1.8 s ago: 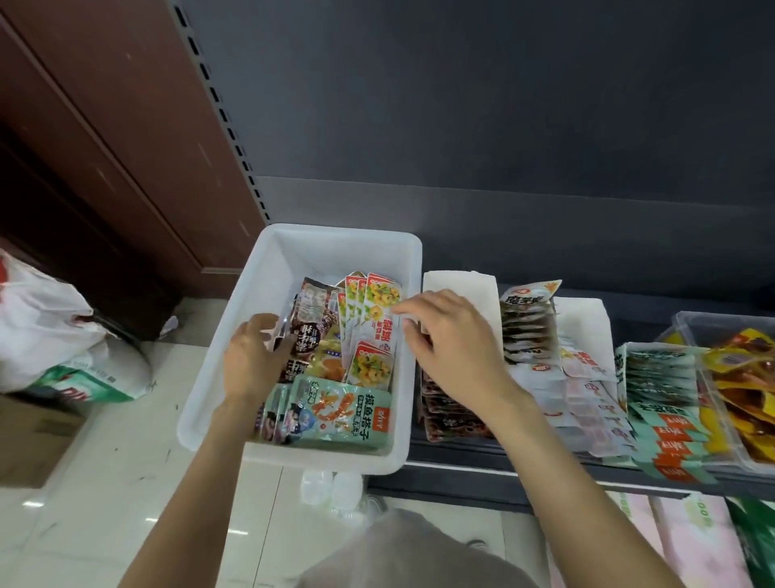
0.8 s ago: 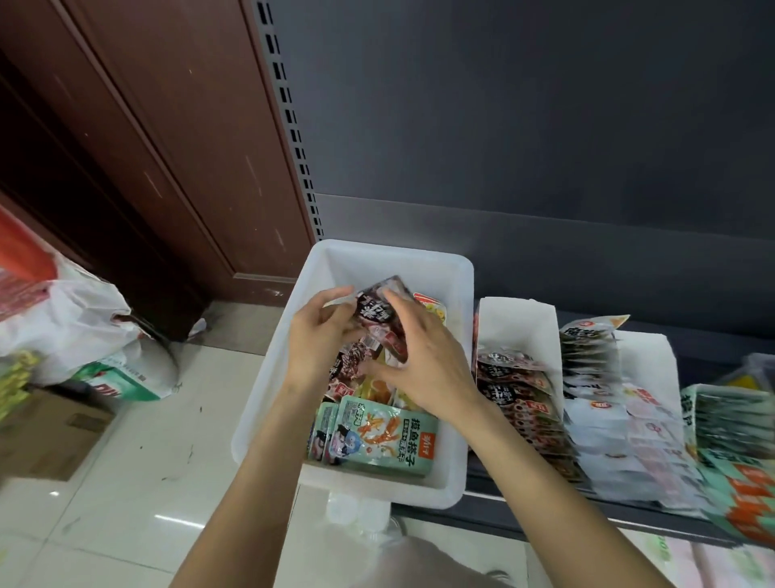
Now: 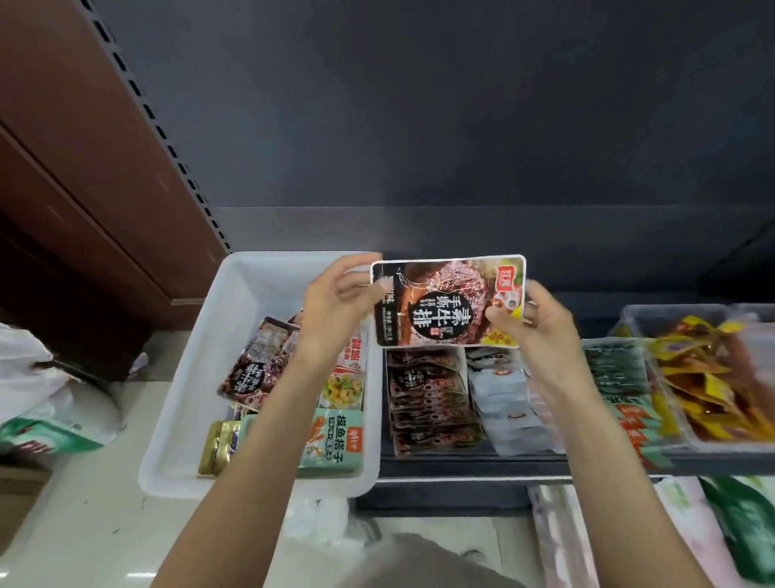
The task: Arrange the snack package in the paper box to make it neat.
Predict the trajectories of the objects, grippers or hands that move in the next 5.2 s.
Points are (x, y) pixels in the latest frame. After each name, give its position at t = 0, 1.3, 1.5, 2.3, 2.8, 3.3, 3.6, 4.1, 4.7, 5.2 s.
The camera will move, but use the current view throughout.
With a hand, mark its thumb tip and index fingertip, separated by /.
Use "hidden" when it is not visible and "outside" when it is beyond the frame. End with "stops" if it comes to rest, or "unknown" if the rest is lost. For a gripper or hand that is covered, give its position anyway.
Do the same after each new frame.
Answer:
dark brown vegetarian steak packet: (448, 301) (413, 342) (412, 335) (412, 335) (412, 335) (412, 335) hidden hidden hidden hidden
dark brown vegetarian steak packet: (258, 364) (258, 364) (258, 364) (269, 341) (367, 327) (483, 270) (433, 297) (415, 323) stops
dark brown vegetarian steak packet: hidden hidden hidden (268, 378) (268, 378) (268, 378) (268, 378) (268, 378) (274, 370) (276, 331)
left hand: (391, 282)/(385, 257) (404, 364)/(408, 350) (334, 332)/(332, 327) (248, 311)/(264, 306) (322, 318)/(337, 311) (403, 308)/(407, 287) (418, 349)/(418, 337) (327, 335)/(337, 320) (269, 380)/(264, 377) (253, 303)/(247, 296)
right hand: (486, 309)/(488, 291) (429, 325)/(429, 322) (396, 307)/(387, 295) (289, 326)/(287, 318) (399, 307)/(391, 296) (533, 267)/(519, 249) (463, 275)/(454, 268) (418, 300)/(411, 288) (301, 397)/(290, 366) (280, 401)/(263, 307)

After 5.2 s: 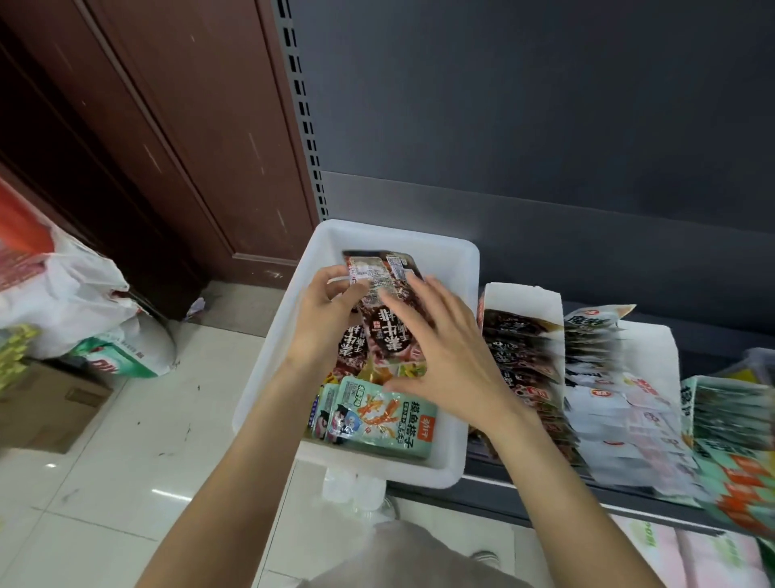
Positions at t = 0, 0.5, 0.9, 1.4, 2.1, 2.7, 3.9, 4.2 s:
dark brown vegetarian steak packet: (385, 309) (525, 336) (650, 287) (515, 318) (522, 307) stops
mint green snack packet: (383, 417) (383, 417) (383, 417) (383, 417) (366, 374) (429, 318) (702, 386) (691, 388)
left hand: (364, 277)/(357, 269) (452, 319)/(451, 298) (513, 327)/(511, 293) (498, 340)/(510, 334) (358, 365)/(350, 347) (395, 309)/(392, 305) (750, 424)/(751, 415) (741, 426)/(739, 418)
right hand: (379, 381)/(381, 284) (561, 345)/(565, 323) (701, 308)/(704, 299) (547, 307)/(514, 303) (397, 382)/(376, 345) (464, 307)/(472, 282) outside/(752, 368) (769, 388)/(744, 386)

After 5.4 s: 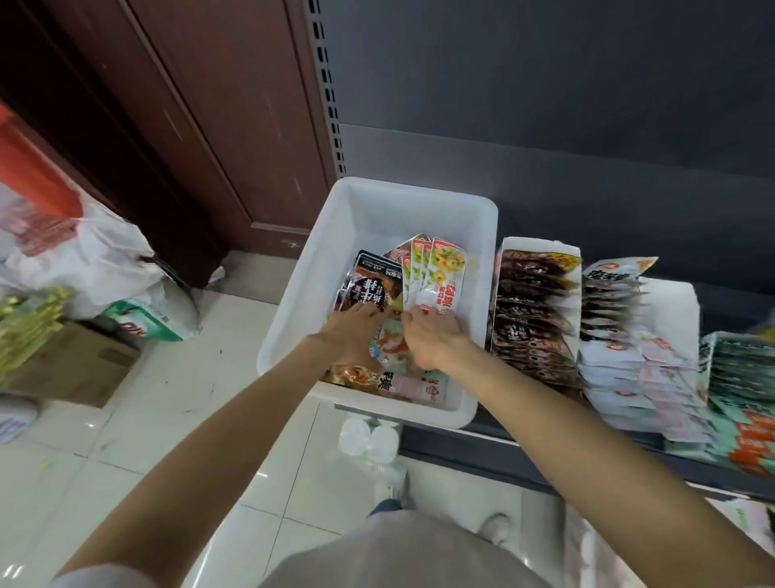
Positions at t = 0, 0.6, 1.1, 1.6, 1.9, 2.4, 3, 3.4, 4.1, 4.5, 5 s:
mint green snack packet: (391, 343) (397, 300) (710, 334) outside outside (756, 353) outside hidden hidden hidden hidden
mint green snack packet: hidden (383, 310) (383, 310) (383, 310) (383, 310) (383, 310) (383, 310) (387, 295) (435, 291) outside outside
left hand: (384, 372)/(390, 308) (371, 287)/(373, 286) (620, 326)/(617, 322) (774, 361)/(765, 338) (765, 379)/(769, 369) (751, 376)/(768, 358) (383, 292)/(385, 281) (391, 322)/(377, 271) (409, 279)/(417, 268) (698, 262)/(702, 256) outside
right hand: (417, 358)/(408, 315) (432, 279)/(427, 279) (752, 334)/(757, 319) outside outside outside/(760, 333) (440, 321)/(425, 305) (389, 305)/(413, 281) (483, 275)/(473, 272) outside outside

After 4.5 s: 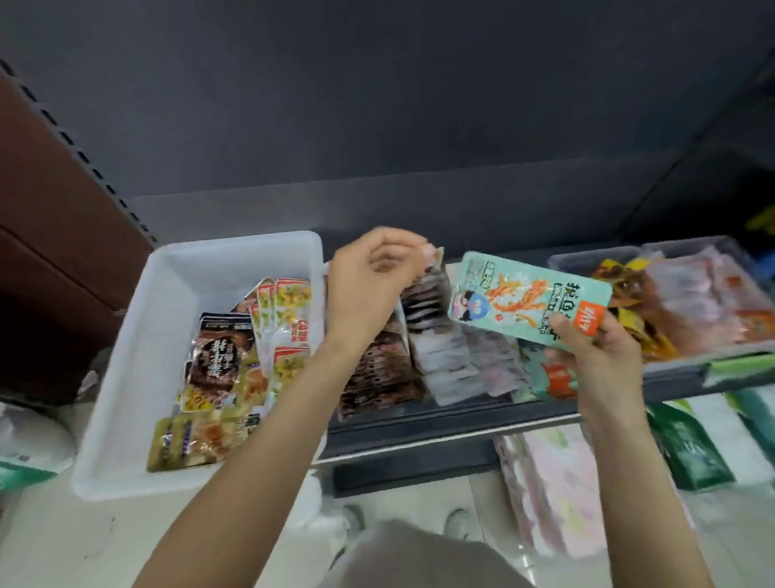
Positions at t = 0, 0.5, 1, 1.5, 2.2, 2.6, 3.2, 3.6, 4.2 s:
mint green snack packet: (529, 301) (647, 244) (556, 285) (535, 298) (523, 288) hidden hidden hidden hidden
white and pink snack packet: (288, 370) (288, 370) (288, 370) (288, 370) (288, 370) (285, 381) (228, 379) (263, 335) (564, 305)
left hand: (430, 252)/(427, 249) (557, 316)/(563, 304) (554, 324)/(561, 311) (545, 327)/(558, 304) (235, 393)/(234, 377) (232, 402)/(238, 375) (224, 374)/(224, 343) (234, 347)/(235, 335) (457, 319)/(465, 294)
right hand: (551, 315)/(559, 302) (687, 234)/(683, 224) (579, 274)/(559, 269) (555, 282)/(540, 286) (273, 362)/(264, 358) (252, 399)/(276, 367) (231, 390)/(210, 333) (256, 330)/(284, 279) (575, 321)/(577, 309)

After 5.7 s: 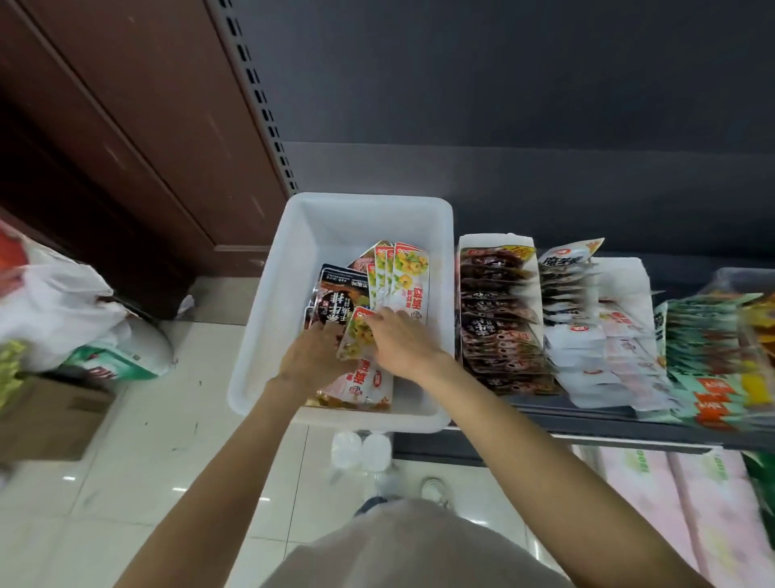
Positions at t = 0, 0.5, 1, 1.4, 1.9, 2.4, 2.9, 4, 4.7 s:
white and pink snack packet: (361, 355) (359, 292) (732, 277) (647, 279) hidden hidden hidden hidden hidden
white and pink snack packet: (411, 280) (411, 280) (411, 280) (411, 280) (411, 280) (409, 273) (362, 305) (707, 248) (607, 274)
left hand: (361, 360)/(343, 329) (358, 298)/(358, 290) (572, 302)/(579, 304) (613, 312)/(618, 301) (542, 302)/(532, 308) (358, 315)/(353, 293) (346, 305)/(328, 304) (619, 256)/(622, 245) (623, 304)/(621, 300)
right hand: (378, 346)/(366, 321) (378, 324)/(398, 288) (761, 296)/(756, 298) (666, 277)/(658, 268) (622, 263)/(592, 251) (381, 299)/(397, 267) (376, 358)/(355, 319) (739, 243)/(752, 237) (635, 272)/(626, 261)

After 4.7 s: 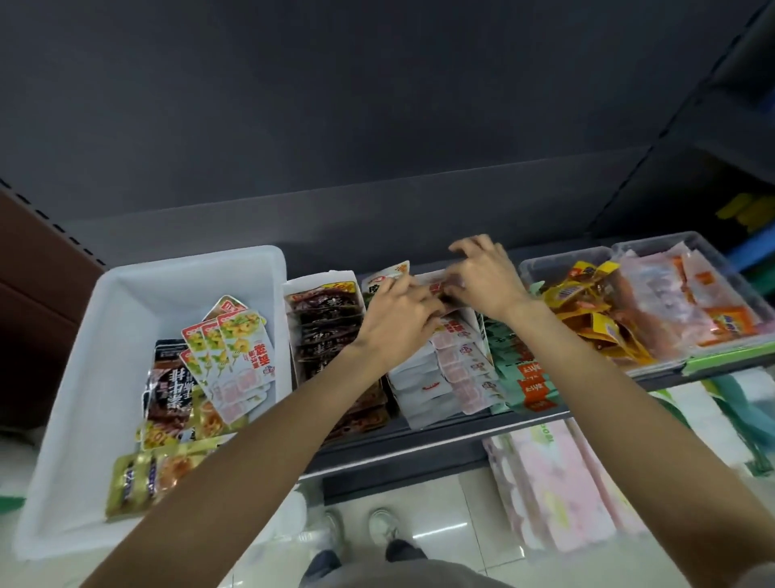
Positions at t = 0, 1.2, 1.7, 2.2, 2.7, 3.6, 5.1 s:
white and pink snack packet: (436, 286) (399, 281) hidden hidden hidden hidden hidden
white and pink snack packet: (248, 349) (222, 356) (355, 311) (484, 242) (473, 240) hidden hidden
white and pink snack packet: hidden (232, 361) (232, 361) (232, 361) (232, 361) (232, 361) (220, 344)
left hand: (438, 317)/(439, 312) (178, 369)/(176, 332) (310, 342)/(315, 337) (456, 257)/(451, 252) (433, 292)/(433, 297) (272, 296)/(283, 290) (203, 365)/(209, 341)
right hand: (450, 282)/(445, 272) (217, 363)/(204, 319) (365, 299)/(364, 280) (506, 228)/(510, 223) (500, 225)/(501, 218) (400, 255)/(387, 243) (235, 373)/(223, 253)

